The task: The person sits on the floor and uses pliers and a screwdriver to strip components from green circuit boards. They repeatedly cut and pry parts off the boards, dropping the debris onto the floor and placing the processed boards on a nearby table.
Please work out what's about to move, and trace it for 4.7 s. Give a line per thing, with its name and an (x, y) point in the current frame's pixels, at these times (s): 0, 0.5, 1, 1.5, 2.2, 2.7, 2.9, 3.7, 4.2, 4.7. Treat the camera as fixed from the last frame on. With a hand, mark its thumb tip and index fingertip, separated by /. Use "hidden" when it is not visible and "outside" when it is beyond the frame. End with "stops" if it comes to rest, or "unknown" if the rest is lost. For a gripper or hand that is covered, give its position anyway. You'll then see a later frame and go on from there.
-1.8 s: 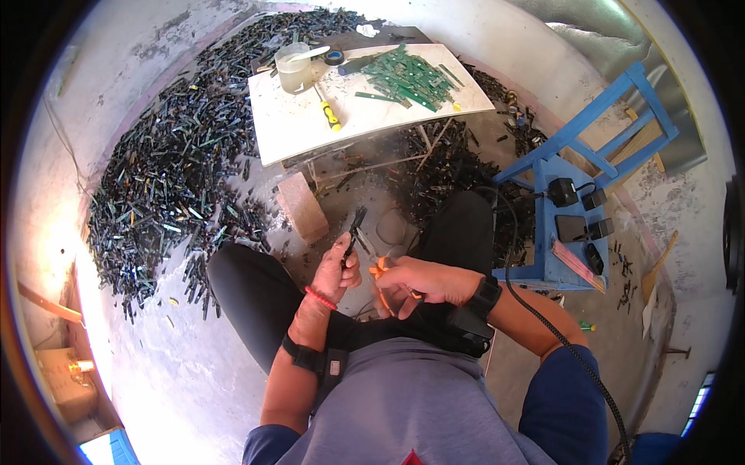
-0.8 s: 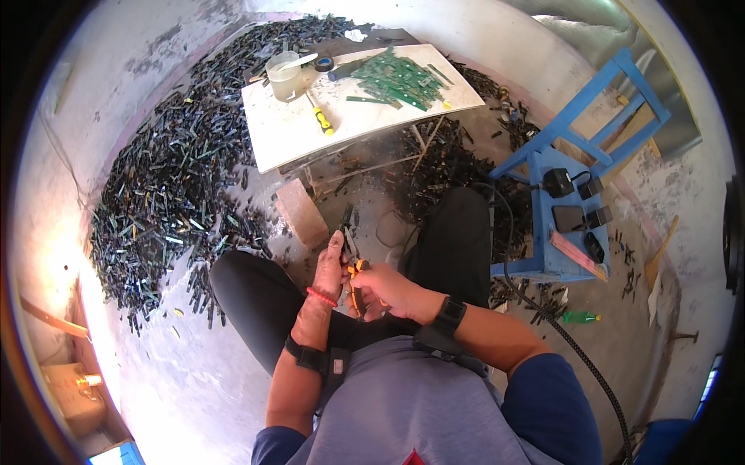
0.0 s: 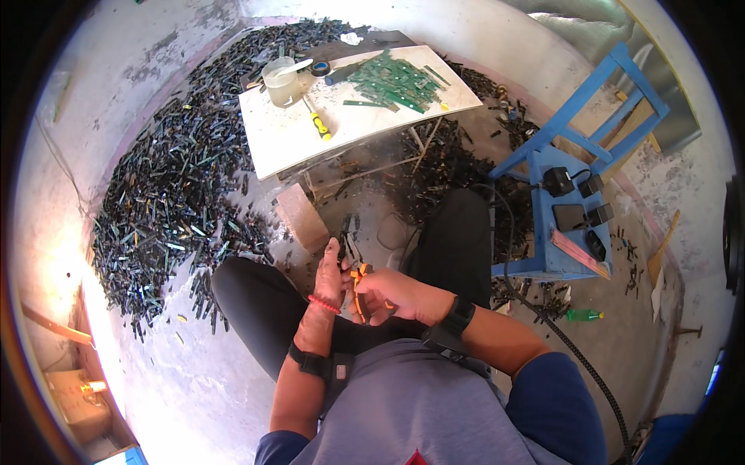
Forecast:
orange-handled needle-nose pliers: (359, 272) (358, 272) (359, 268) (386, 213) (345, 114) (345, 108) (336, 103) stops
yellow and black screwdriver: (317, 120) (317, 120) (317, 120) (317, 120) (317, 120) (317, 120) (317, 120) (330, 124) (312, 156) (300, 171)
narrow dark circuit board strip: (345, 236) (346, 235) (343, 235) (335, 231) (296, 174) (294, 169) stops
left hand: (330, 238)/(342, 264) (332, 240)/(342, 264) (331, 236)/(342, 265) (321, 233)/(335, 263) (284, 183)/(302, 210) unknown
right hand: (359, 289)/(349, 298) (360, 288)/(352, 302) (361, 283)/(354, 294) (384, 237)/(392, 239) (347, 129)/(360, 110) (346, 121)/(358, 105) (329, 118)/(343, 106) (355, 126)/(353, 121) (333, 167)/(327, 158) (314, 190)/(304, 176)

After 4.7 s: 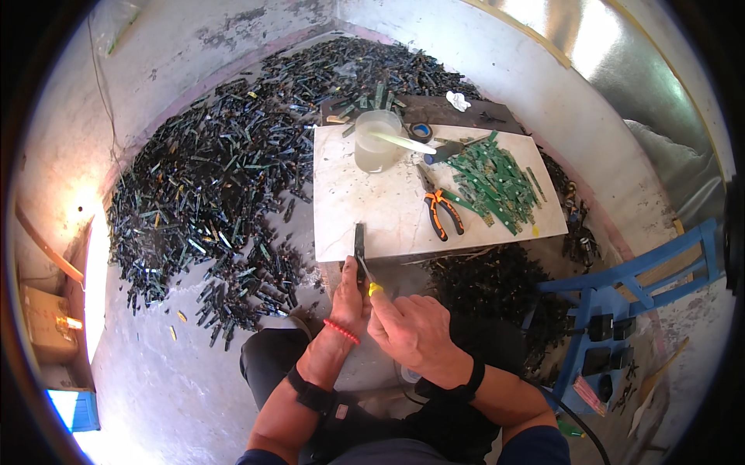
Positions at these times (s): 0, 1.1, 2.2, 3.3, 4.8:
yellow and black screwdriver: (376, 291) (399, 272) (372, 213) (391, 237) (382, 276)
left hand: (347, 257)/(366, 278) (350, 256)/(364, 288) (344, 254)/(358, 286) stops
right hand: (383, 310)/(378, 294) (412, 276)/(411, 265) (365, 207)/(379, 212) (386, 225)/(394, 227) (380, 273)/(386, 265)

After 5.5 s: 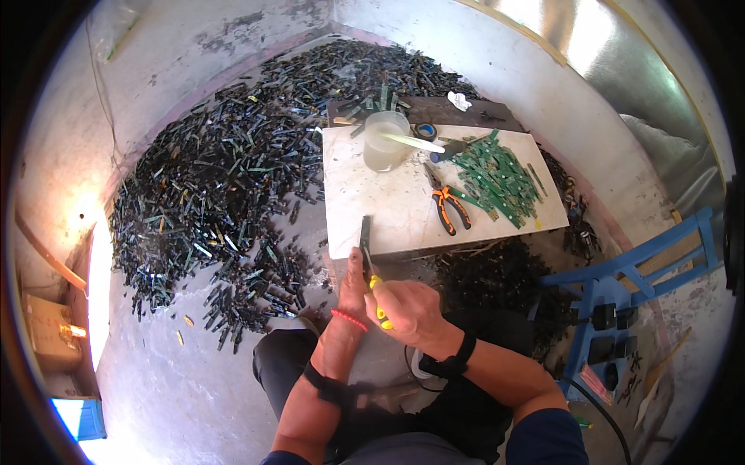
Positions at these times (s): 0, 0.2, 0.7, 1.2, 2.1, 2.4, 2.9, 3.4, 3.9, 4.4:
orange-handled needle-nose pliers: (442, 195) (442, 195) (442, 195) (442, 195) (444, 192) (452, 254) (414, 299) (394, 296) stops
yellow and black screwdriver: (376, 286) (401, 262) (423, 210) (403, 195) stops
left hand: (353, 248)/(367, 264) (352, 246)/(368, 275) (351, 250)/(365, 282) (347, 252)/(362, 282) (354, 251)/(367, 283) (352, 252)/(365, 285) (357, 254)/(366, 287) (358, 254)/(367, 283) stops
right hand: (375, 295)/(380, 287) (399, 256)/(406, 259) (417, 213)/(423, 201) (393, 214)/(405, 193) (450, 208)/(449, 213) (485, 261)/(439, 263) (419, 321)/(398, 311) (400, 314)/(380, 310) (393, 305)/(373, 307) (395, 309)/(379, 312)

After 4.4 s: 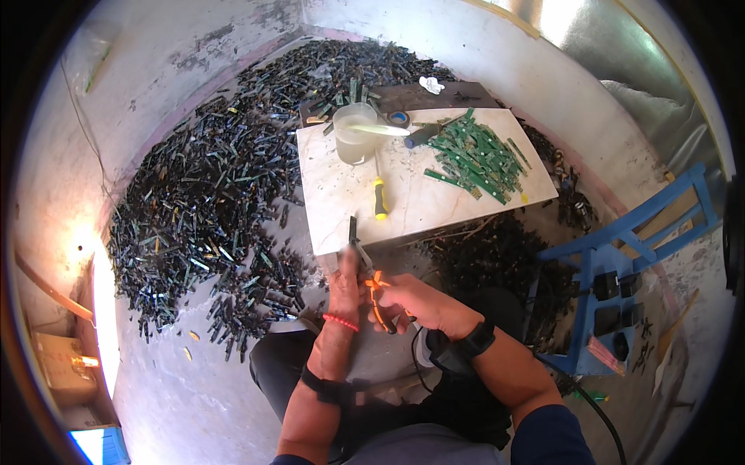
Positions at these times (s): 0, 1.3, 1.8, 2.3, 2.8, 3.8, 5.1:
orange-handled needle-nose pliers: (376, 282) (378, 277) (390, 286) (399, 324) (415, 352) (429, 354) (418, 348)
narrow dark circuit board strip: (353, 238) (350, 242) (351, 262) (348, 283) (361, 322) (390, 298) (385, 287)
left hand: (347, 249)/(360, 275) (344, 249)/(354, 279) (341, 261)/(347, 295) (326, 274)/(345, 303) (339, 276)/(348, 303) (381, 294)/(375, 313) (368, 292)/(365, 318)
right hand: (383, 298)/(369, 303) (382, 297)/(388, 293) (397, 301)/(403, 292) (401, 334)/(398, 339) (424, 360)/(416, 367) (441, 355)/(427, 369) (426, 350)/(414, 365)

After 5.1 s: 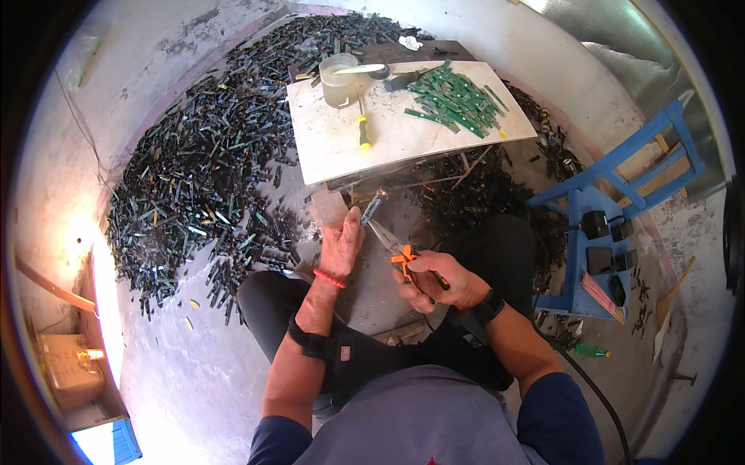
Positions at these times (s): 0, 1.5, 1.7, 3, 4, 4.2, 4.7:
orange-handled needle-nose pliers: (404, 256) (401, 233) (401, 192) (413, 186) (415, 257) (421, 254) (423, 252)
narrow dark circuit board strip: (371, 209) (344, 202) (358, 206) (367, 214) (381, 210) (383, 212) (388, 219)
left hand: (355, 212)/(355, 244) (337, 212)/(343, 242) (353, 216)/(352, 247) (355, 217)/(361, 245) (363, 213)/(368, 234) (362, 214)/(370, 235) (375, 228)/(367, 231)
right hand: (414, 263)/(403, 282) (398, 249)/(395, 249) (391, 209)/(389, 211) (404, 200)/(400, 198) (418, 272)/(416, 279) (425, 268)/(423, 276) (429, 266)/(432, 278)

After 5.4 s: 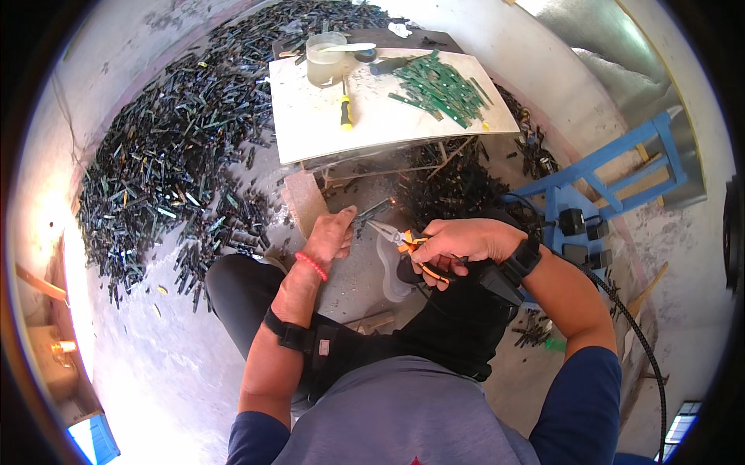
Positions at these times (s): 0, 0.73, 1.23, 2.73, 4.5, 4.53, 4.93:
orange-handled needle-nose pliers: (410, 242) (407, 244) (412, 244) (410, 244) (397, 227) (397, 227) (413, 226)
narrow dark circuit board strip: (370, 212) (368, 209) (361, 204) (371, 214) (336, 212) (337, 213) (360, 225)
left hand: (353, 207)/(341, 231) (353, 207)/(345, 230) (346, 203)/(338, 233) (355, 210)/(342, 232) (339, 200)/(344, 230) (338, 199)/(345, 230) (315, 194)/(332, 232)
right hand: (417, 261)/(424, 273) (423, 267)/(438, 271) (421, 264)/(422, 270) (420, 267)/(431, 274) (419, 229)/(420, 222) (421, 229)/(420, 222) (438, 225)/(437, 219)

